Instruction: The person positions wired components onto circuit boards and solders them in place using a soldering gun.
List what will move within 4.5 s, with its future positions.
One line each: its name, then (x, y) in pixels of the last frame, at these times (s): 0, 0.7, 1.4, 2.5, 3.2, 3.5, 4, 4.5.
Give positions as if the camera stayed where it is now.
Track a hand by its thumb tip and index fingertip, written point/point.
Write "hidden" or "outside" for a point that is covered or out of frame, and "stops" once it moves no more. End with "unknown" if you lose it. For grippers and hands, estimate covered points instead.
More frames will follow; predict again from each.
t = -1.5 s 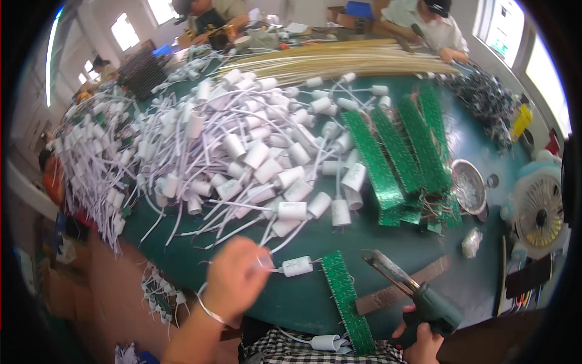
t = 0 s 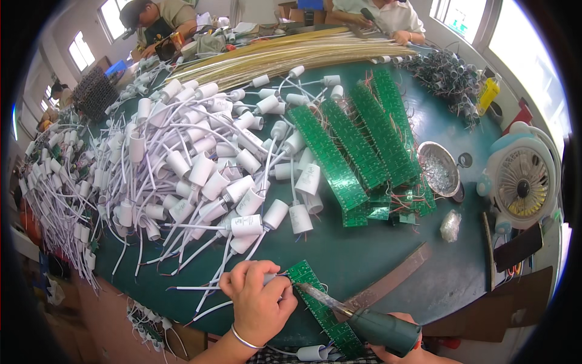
dark green soldering gun: (375, 327) (382, 324) (375, 324) (400, 312) (399, 315) (399, 322) (385, 329) (376, 328)
white cylindrical component with cable: (246, 226) (246, 226) (246, 226) (246, 226) (276, 311) (276, 299) (278, 297) (281, 300)
left hand: (285, 292)/(285, 290) (285, 292)/(285, 289) (285, 292)/(284, 291) (284, 288)/(279, 281) (295, 321)/(293, 303) (288, 305)/(294, 295) (288, 301)/(290, 297) (288, 298)/(289, 295)
right hand: (366, 344)/(379, 315) (370, 339)/(383, 316) (365, 342)/(379, 313) (391, 330)/(386, 319) (390, 333)/(384, 323) (387, 335)/(386, 320) (375, 344)/(386, 319) (368, 348)/(382, 319)

